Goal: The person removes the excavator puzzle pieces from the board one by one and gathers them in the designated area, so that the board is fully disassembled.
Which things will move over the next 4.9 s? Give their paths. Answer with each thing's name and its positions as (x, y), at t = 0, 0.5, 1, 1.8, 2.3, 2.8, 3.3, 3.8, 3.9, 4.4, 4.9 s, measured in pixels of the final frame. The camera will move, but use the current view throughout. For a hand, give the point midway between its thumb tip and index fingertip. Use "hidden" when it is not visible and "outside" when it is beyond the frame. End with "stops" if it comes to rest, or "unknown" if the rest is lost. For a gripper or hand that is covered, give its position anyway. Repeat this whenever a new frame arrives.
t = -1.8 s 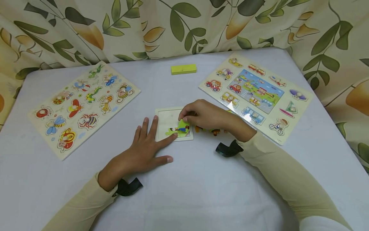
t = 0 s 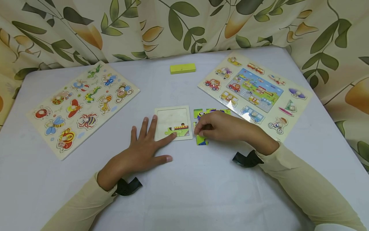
right hand: (204, 135) (206, 137) (206, 137) (200, 127) (194, 120) (187, 120) (182, 125) (177, 126) (177, 127) (177, 128) (176, 130)

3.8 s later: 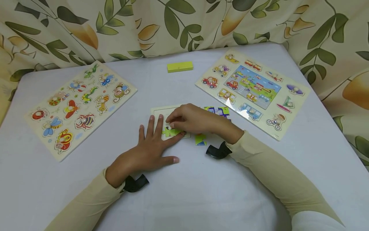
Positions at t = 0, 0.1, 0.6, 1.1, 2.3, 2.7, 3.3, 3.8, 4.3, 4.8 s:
green puzzle piece with dark patch: (170, 132) (170, 131) (170, 131) (169, 132) (181, 127) (189, 127) (204, 129) (213, 136) (215, 140) (216, 141)
right hand: (175, 125) (175, 125) (175, 127) (174, 128) (187, 124) (194, 124) (210, 126) (219, 133) (219, 137) (220, 138)

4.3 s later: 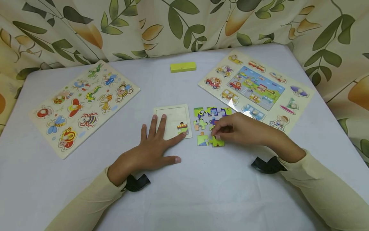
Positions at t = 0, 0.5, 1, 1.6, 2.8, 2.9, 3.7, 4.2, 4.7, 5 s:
right hand: (221, 138) (222, 138) (221, 137) (220, 133) (203, 125) (200, 124) (189, 122) (186, 122) (184, 125) (185, 127)

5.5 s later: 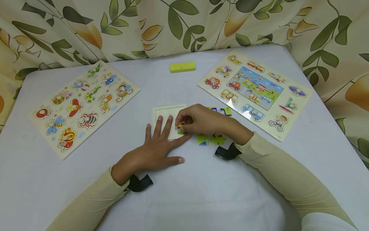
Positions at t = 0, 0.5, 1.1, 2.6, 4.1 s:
green puzzle piece with red and yellow stripes: (182, 129) (182, 126) (192, 125) (221, 131) hidden
right hand: (186, 129) (186, 125) (195, 121) (228, 129) unknown

